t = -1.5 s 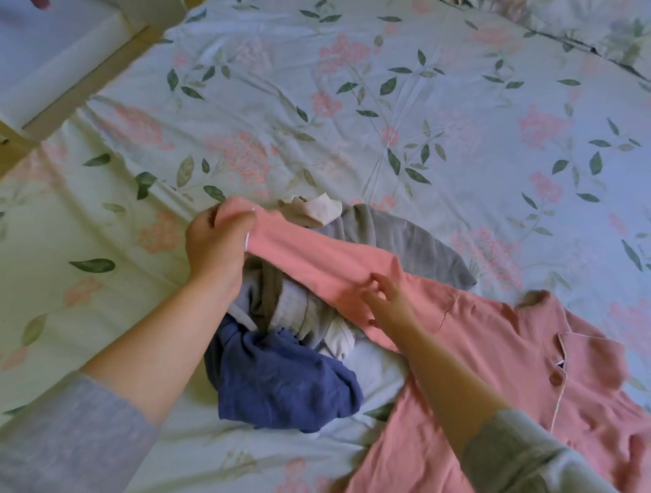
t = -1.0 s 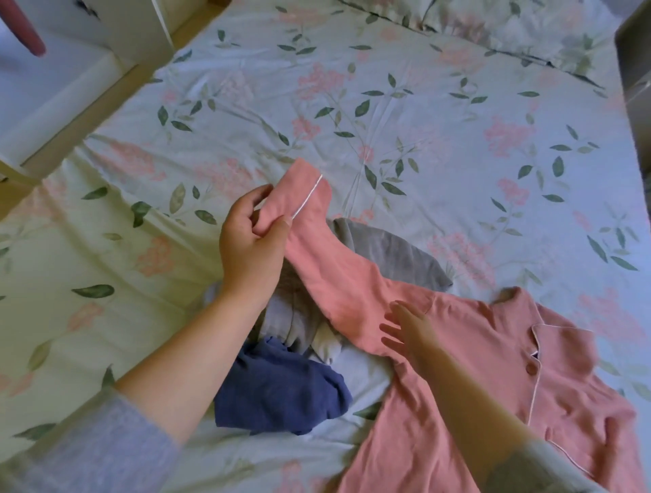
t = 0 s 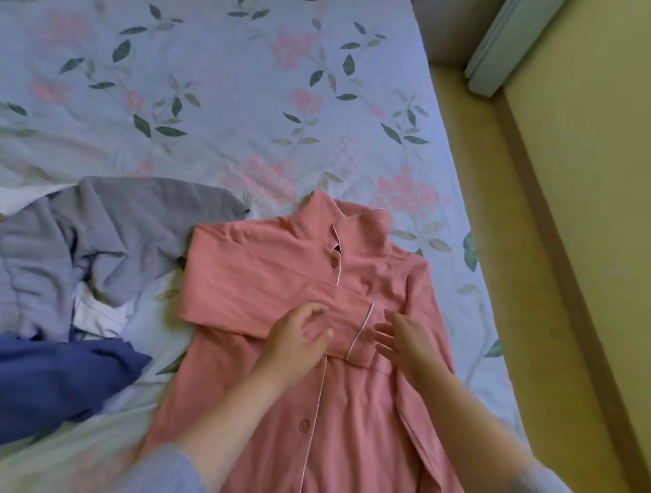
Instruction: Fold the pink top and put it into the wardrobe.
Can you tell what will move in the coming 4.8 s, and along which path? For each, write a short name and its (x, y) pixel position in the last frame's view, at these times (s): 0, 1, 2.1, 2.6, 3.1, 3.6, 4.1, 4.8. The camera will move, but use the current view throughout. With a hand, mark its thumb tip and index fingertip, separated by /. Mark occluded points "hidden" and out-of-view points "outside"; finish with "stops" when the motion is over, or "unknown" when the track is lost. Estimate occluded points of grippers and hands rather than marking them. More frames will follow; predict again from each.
pink button-up top: (320, 371) (330, 357) (314, 360) (306, 350) (298, 369) (291, 390) (285, 403) (302, 380)
left hand: (331, 333)/(332, 310) (253, 350)/(239, 338) (202, 365)/(196, 363) (192, 364)/(182, 370) (166, 449)/(162, 441) outside outside (351, 387)/(352, 388)
right hand: (383, 314)/(379, 320) (402, 314)/(418, 308) (234, 238)/(248, 252) (234, 227)/(229, 222) (232, 357)/(227, 333) (200, 465)/(198, 437) (256, 446)/(246, 436) (439, 391)/(445, 382)

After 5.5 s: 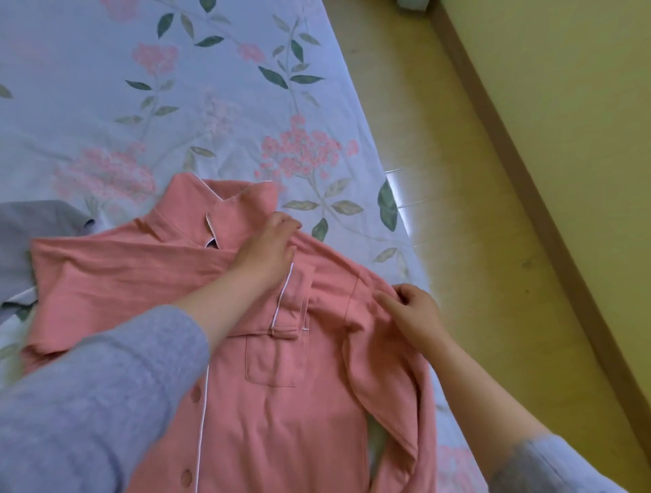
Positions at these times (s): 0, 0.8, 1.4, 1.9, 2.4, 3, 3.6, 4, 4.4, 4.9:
pink button-up top: (224, 376) (235, 351) (220, 357) (249, 369) (315, 316) (353, 332) (308, 382) (239, 404) (196, 380) (175, 369)
left hand: (289, 246)/(296, 225) (303, 223)/(305, 210) (355, 374)/(362, 361) (402, 343)/(406, 321) (439, 340)/(434, 327) (465, 331)/(465, 311) (389, 342)/(395, 332) (244, 341)/(252, 331) (105, 342)/(108, 333) (147, 303)/(137, 286)
right hand: (378, 293)/(384, 303) (379, 263)/(385, 269) (397, 404)/(412, 422) (480, 409)/(483, 419) (519, 448)/(538, 484) outside (635, 315)/(633, 309) (412, 226)/(418, 214) (205, 243)/(218, 226) (292, 278)/(292, 264)

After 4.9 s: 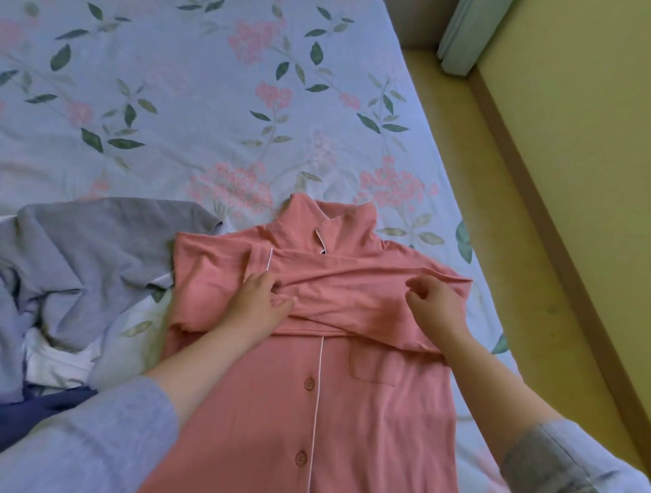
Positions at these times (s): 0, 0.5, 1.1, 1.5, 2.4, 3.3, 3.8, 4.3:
pink button-up top: (310, 361) (325, 350) (340, 349) (344, 347) (324, 358) (330, 349) (334, 344) (335, 343)
left hand: (293, 300)/(280, 284) (371, 263)/(364, 240) (360, 271)/(352, 254) (298, 271)/(268, 263) (274, 293)/(257, 262) (330, 271)/(323, 256) (324, 246)/(314, 224) (315, 265)/(287, 225)
right hand: (412, 295)/(407, 282) (471, 280)/(463, 276) (471, 276)/(475, 264) (423, 320)/(432, 298) (442, 347)/(428, 306) (468, 284)/(460, 274) (394, 263)/(402, 239) (382, 258)/(397, 249)

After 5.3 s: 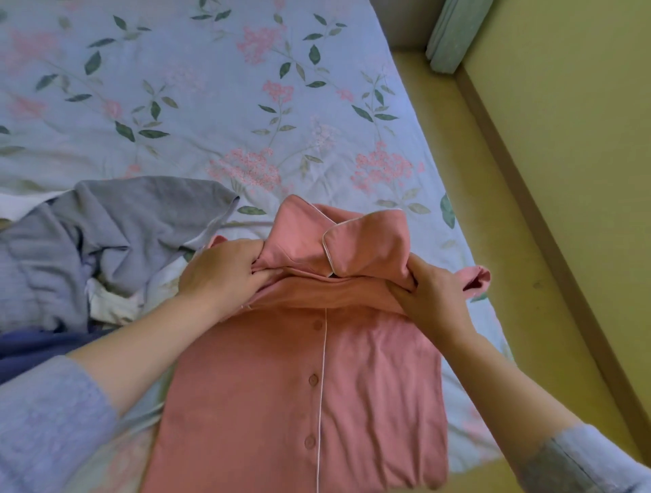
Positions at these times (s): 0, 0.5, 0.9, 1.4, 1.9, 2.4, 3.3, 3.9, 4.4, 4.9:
pink button-up top: (315, 346) (301, 413) (297, 457) (302, 465) (307, 406) (316, 348) (311, 353) (308, 352) (314, 345) (344, 359)
left hand: (288, 266)/(258, 272) outside/(230, 476) (251, 486)/(245, 476) (257, 363)/(261, 347) (249, 309)/(237, 316) (290, 332)/(289, 293) (341, 354)/(332, 313) (387, 396)/(381, 336) (386, 398)/(375, 394) (308, 363)/(318, 363)
right hand: (394, 279)/(407, 282) outside/(367, 489) (368, 490)/(361, 468) (367, 363)/(365, 365) (376, 321)/(391, 330) (365, 330)/(380, 301) (442, 326)/(444, 348) (427, 353)/(435, 365) (437, 367)/(446, 369) (420, 345)/(419, 315)

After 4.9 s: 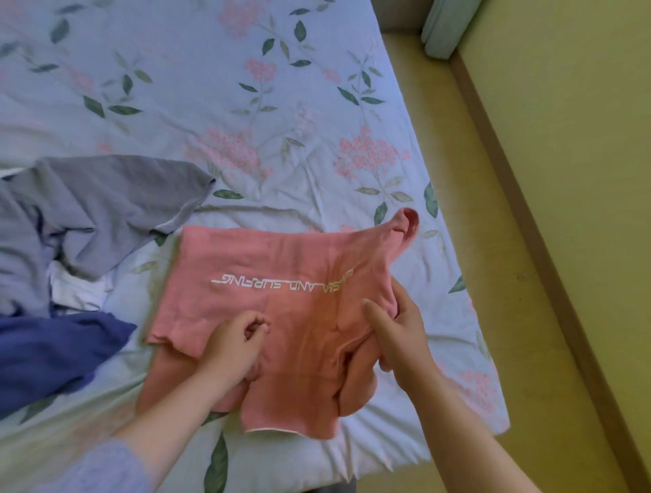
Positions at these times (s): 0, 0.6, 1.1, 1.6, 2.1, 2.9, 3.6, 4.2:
pink button-up top: (290, 320) (220, 307) (197, 316) (201, 322) (209, 321) (183, 324) (215, 383) (230, 330)
left hand: (263, 329)/(272, 328) (108, 345)/(115, 353) (122, 330)/(137, 341) (135, 334)/(133, 342) (162, 305)/(143, 312) (112, 289)/(102, 264) (134, 360)/(125, 331) (190, 309)/(170, 291)
right hand: (366, 303)/(365, 273) (154, 332)/(173, 284) (169, 327)/(155, 306) (225, 339)/(261, 303) (229, 324)/(268, 303) (224, 277)/(273, 261) (270, 344)/(300, 318) (264, 295)/(299, 256)

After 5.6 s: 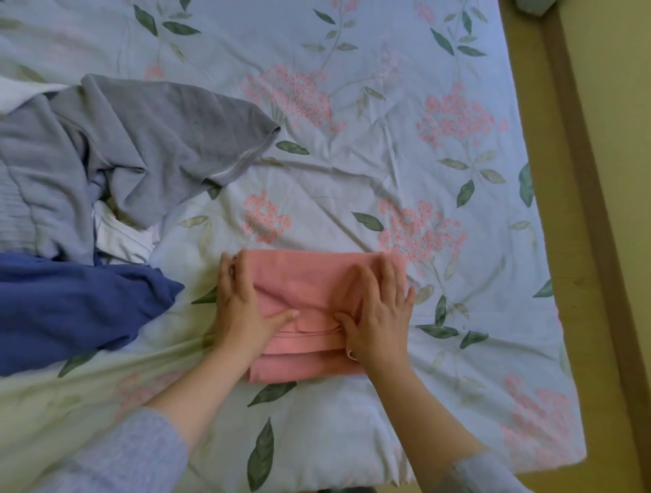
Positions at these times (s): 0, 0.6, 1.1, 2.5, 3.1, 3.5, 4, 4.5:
pink button-up top: (317, 315) (320, 312) (325, 282) hidden hidden hidden hidden hidden
left hand: (300, 310)/(241, 246) (290, 313)/(265, 297) (272, 283)/(257, 256) unknown
right hand: (338, 313)/(361, 269) (355, 307)/(373, 299) (388, 279)/(411, 258) unknown

